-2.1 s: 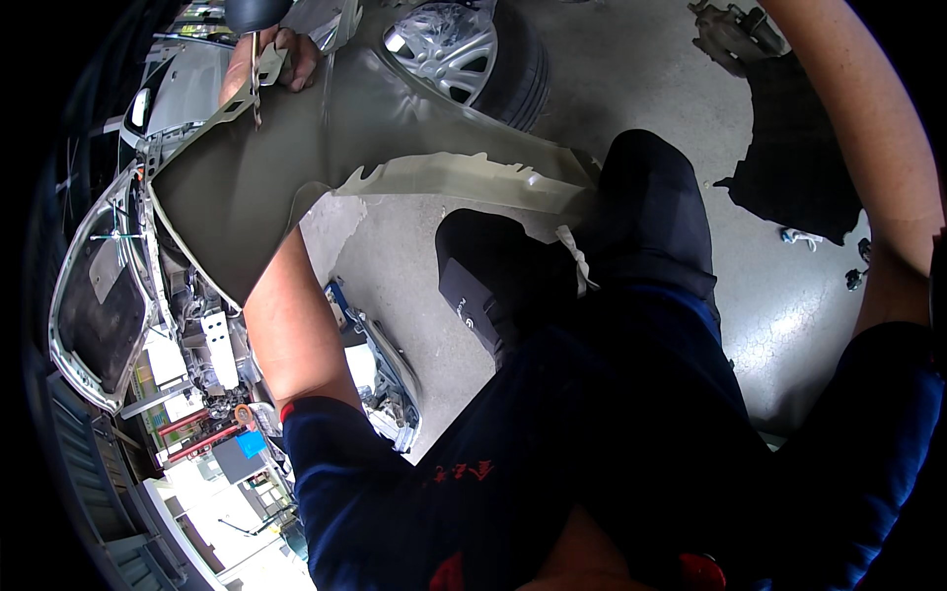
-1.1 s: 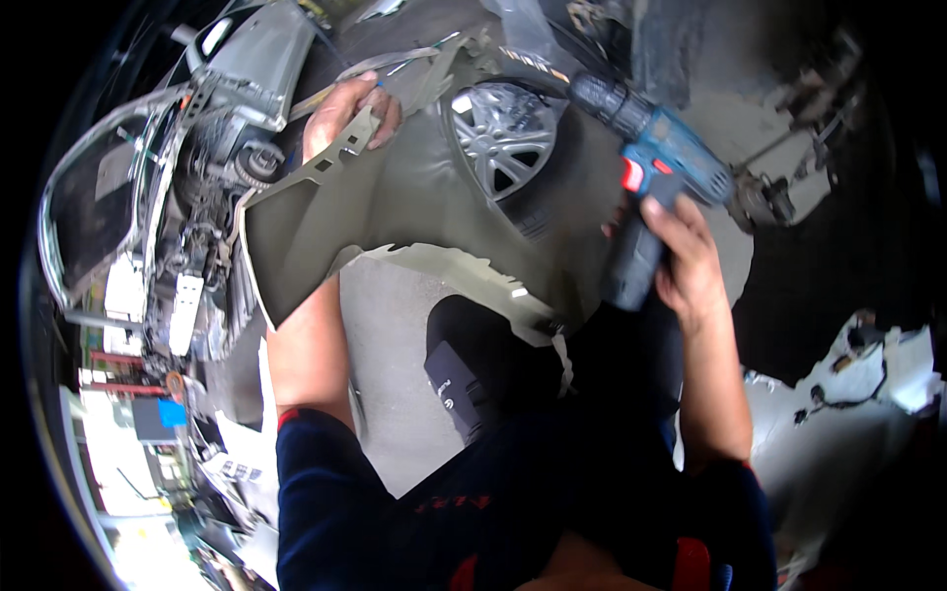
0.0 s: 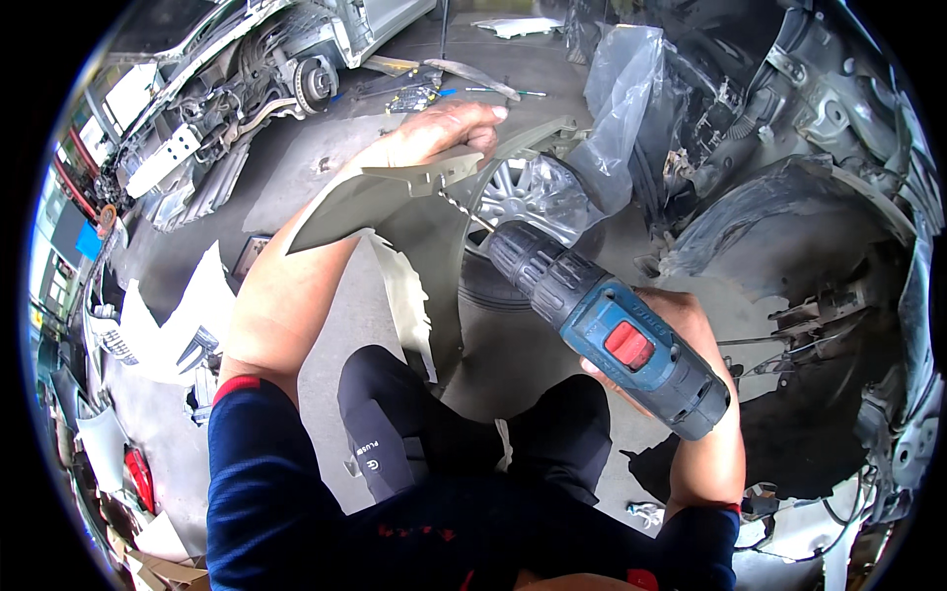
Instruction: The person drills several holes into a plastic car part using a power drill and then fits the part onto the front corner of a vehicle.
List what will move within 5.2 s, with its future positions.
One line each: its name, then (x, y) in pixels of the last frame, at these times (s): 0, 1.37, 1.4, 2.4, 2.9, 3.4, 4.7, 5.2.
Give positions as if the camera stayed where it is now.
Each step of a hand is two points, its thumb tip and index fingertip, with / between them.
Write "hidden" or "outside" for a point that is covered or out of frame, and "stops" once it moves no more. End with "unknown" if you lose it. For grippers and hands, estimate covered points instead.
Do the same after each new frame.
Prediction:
blue cordless power drill: (610, 325) (619, 280) (618, 279) (614, 228) (631, 207) (629, 193) (634, 195) (634, 206)
left hand: (480, 139)/(466, 145) (453, 110)/(463, 156) (452, 108)/(461, 157) (465, 143)/(460, 160) (476, 113)/(471, 146) (478, 114)/(509, 126) (482, 117)/(510, 131) (470, 113)/(501, 125)
right hand: (592, 353)/(607, 327) (609, 323)/(630, 288) (609, 321)/(630, 286) (607, 283)/(608, 246) (611, 269)/(607, 242) (610, 271)/(609, 249) (614, 250)/(615, 250) (615, 261)/(617, 253)

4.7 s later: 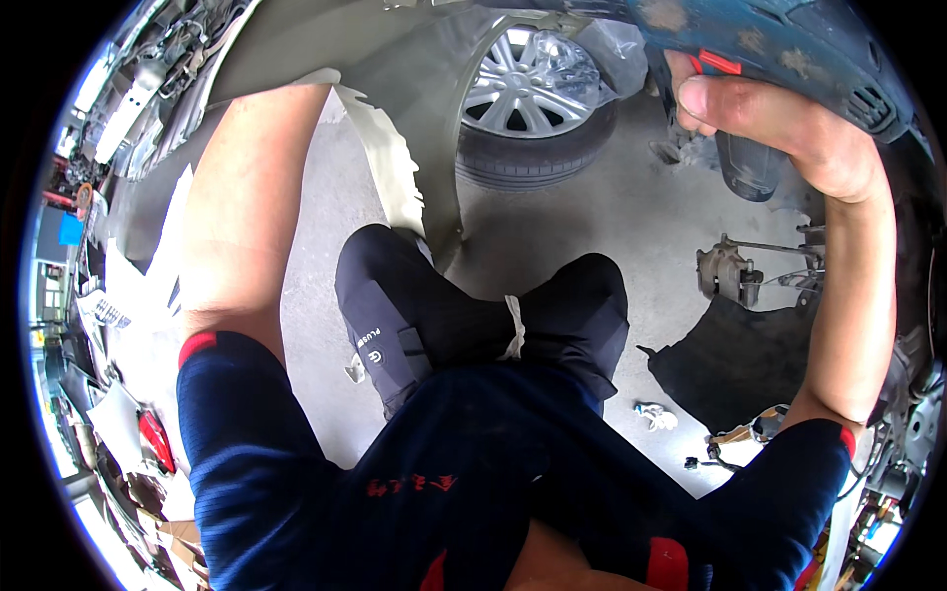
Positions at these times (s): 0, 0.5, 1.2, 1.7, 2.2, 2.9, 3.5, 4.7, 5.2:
olive-gray car fender panel: (411, 71) (413, 64) (403, 63) (404, 65) (409, 66) (386, 78) (372, 76) (401, 73) (392, 65)
blue cordless power drill: (725, 27) (730, 36) (732, 29) (732, 36) (732, 41) (679, 75) (687, 31) (712, 33) (796, 40)
left hand: outside outside outside outside outside outside outside (345, 24)/(342, 12) (361, 18)/(357, 11)
right hand: (694, 90)/(695, 90) (703, 99)/(704, 90) (705, 95)/(698, 96) (719, 101)/(708, 102) (718, 111)/(702, 102) (696, 135)/(693, 115) (676, 128)/(653, 73) (714, 126)/(717, 42) (744, 140)/(740, 97)

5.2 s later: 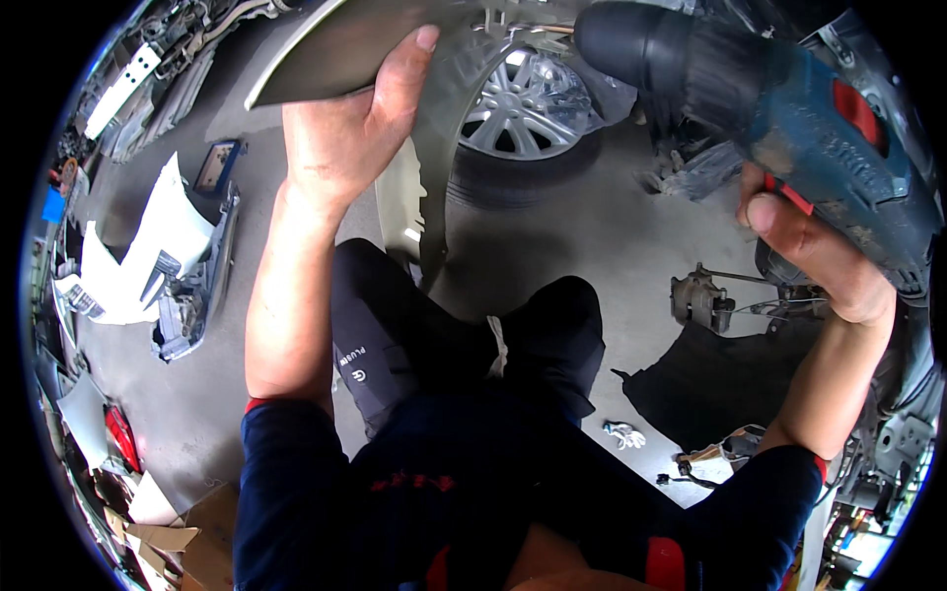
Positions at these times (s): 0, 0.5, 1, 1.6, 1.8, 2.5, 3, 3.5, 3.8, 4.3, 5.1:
olive-gray car fender panel: (441, 86) (446, 89) (453, 89) (452, 88) (452, 85) (451, 84) (451, 86) (469, 78) (466, 91) stops
blue cordless power drill: (806, 126) (805, 123) (798, 119) (802, 109) (791, 108) (786, 106) (782, 103) (790, 113) (765, 116) stops
right hand: (747, 203)/(750, 168) (754, 190)/(758, 159) (752, 185)/(760, 157) (752, 180)/(759, 152) (752, 179)/(759, 151) (746, 175)/(756, 150) (743, 174)/(754, 152) (720, 169)/(731, 142) (739, 172)/(743, 155) (738, 188)/(742, 176) (738, 183)/(746, 164)

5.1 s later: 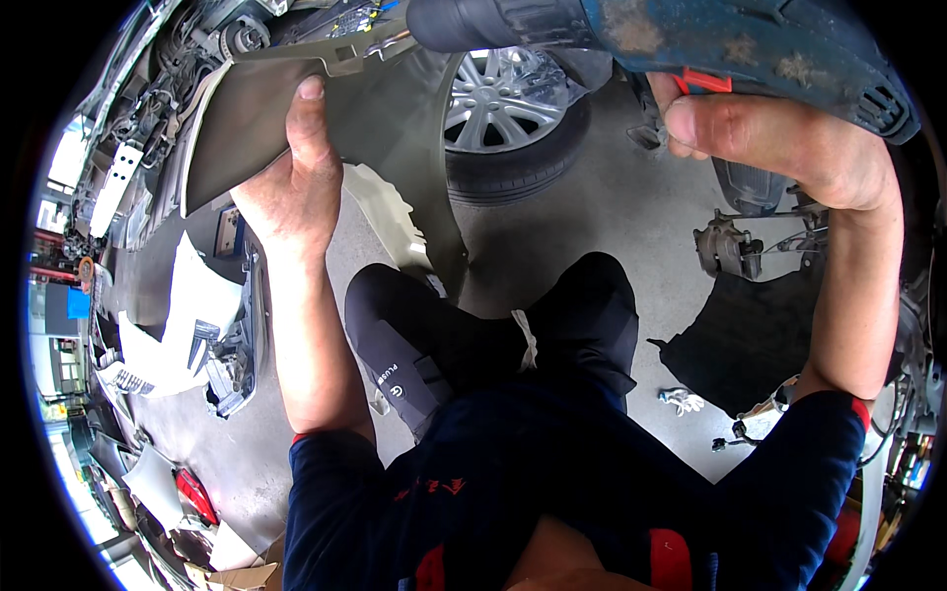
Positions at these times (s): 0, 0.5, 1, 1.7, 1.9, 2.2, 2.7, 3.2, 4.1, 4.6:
olive-gray car fender panel: (388, 118) (383, 123) (392, 116) (383, 123) (388, 120) (386, 118) (388, 121) (395, 124) (356, 117) (371, 112)
blue cordless power drill: (678, 33) (663, 31) (685, 32) (658, 33) (666, 34) (663, 29) (656, 43) (660, 153) (611, 146) (630, 102)
left hand: (318, 76)/(307, 72) (317, 80)/(304, 77) (317, 78)/(300, 73) (310, 79)/(295, 73) (311, 80)/(295, 75) (308, 77)/(294, 71) (306, 78)/(292, 76) (327, 77)/(315, 78) (292, 88)/(281, 86) (293, 82)/(292, 81)
right hand: (676, 117)/(680, 91) (664, 117)/(664, 94) (680, 121)/(684, 117) (664, 115)/(668, 111) (667, 118)/(671, 117) (673, 120)/(674, 116) (664, 129)/(661, 126) (622, 221)/(637, 178) (595, 204)/(608, 129) (597, 172)/(594, 139)

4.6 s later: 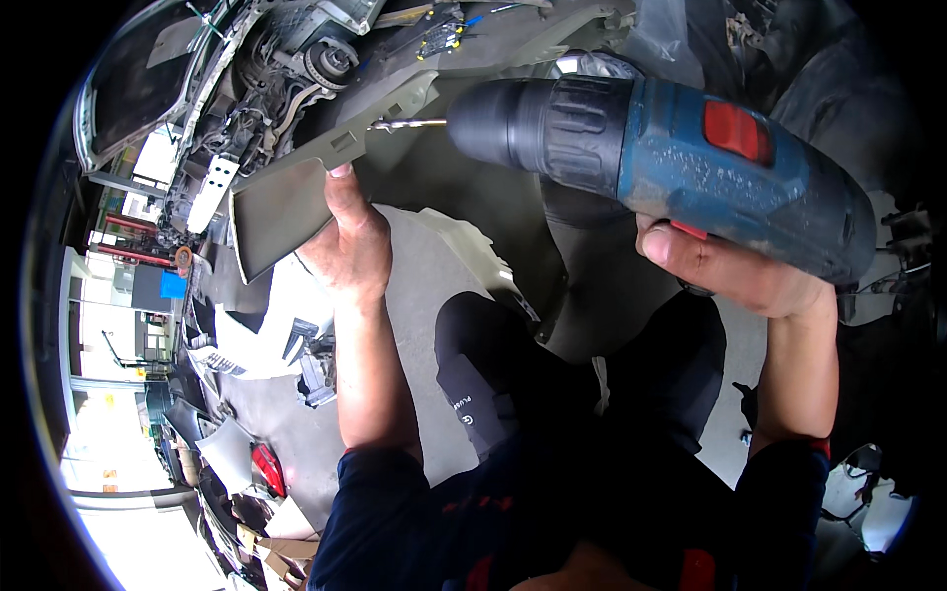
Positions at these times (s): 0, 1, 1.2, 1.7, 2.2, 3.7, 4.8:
blue cordless power drill: (688, 155) (697, 173) (695, 175) (698, 176) (695, 181) (690, 197) (695, 204)
right hand: (649, 247)/(647, 205) (641, 253)/(651, 249) (639, 261)/(651, 255) (636, 262)/(643, 256) (630, 263)/(641, 263) (631, 285)/(636, 270) (631, 285)/(636, 259)

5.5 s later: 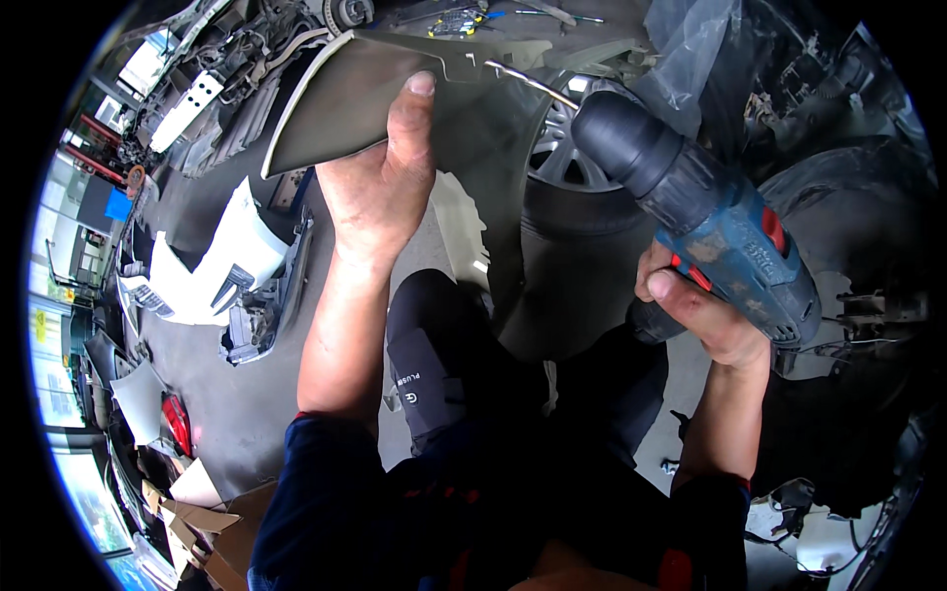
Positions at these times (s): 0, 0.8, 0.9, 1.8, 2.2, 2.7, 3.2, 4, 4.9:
olive-gray car fender panel: (476, 133) (472, 129) (473, 129) (470, 130) (480, 135) (469, 130) (474, 131) (449, 119) (468, 134)
blue cordless power drill: (722, 239) (720, 247) (721, 247) (714, 256) (688, 253) (672, 255) (676, 264) (703, 257) (816, 80)
left hand: (426, 76)/(421, 75) (424, 70)/(413, 74) (425, 70)/(414, 73) (422, 69)/(410, 68) (413, 68)/(407, 68) (405, 71)/(395, 63) (410, 64)/(405, 64) (434, 75)/(424, 58) (425, 75)/(411, 68)
right hand: (651, 276)/(660, 269) (647, 276)/(656, 270) (647, 277)/(655, 271) (631, 285)/(641, 267) (621, 303)/(626, 268) (607, 304)/(615, 275) (609, 300)/(617, 271) (620, 273)/(626, 275) (781, 184)/(790, 177)

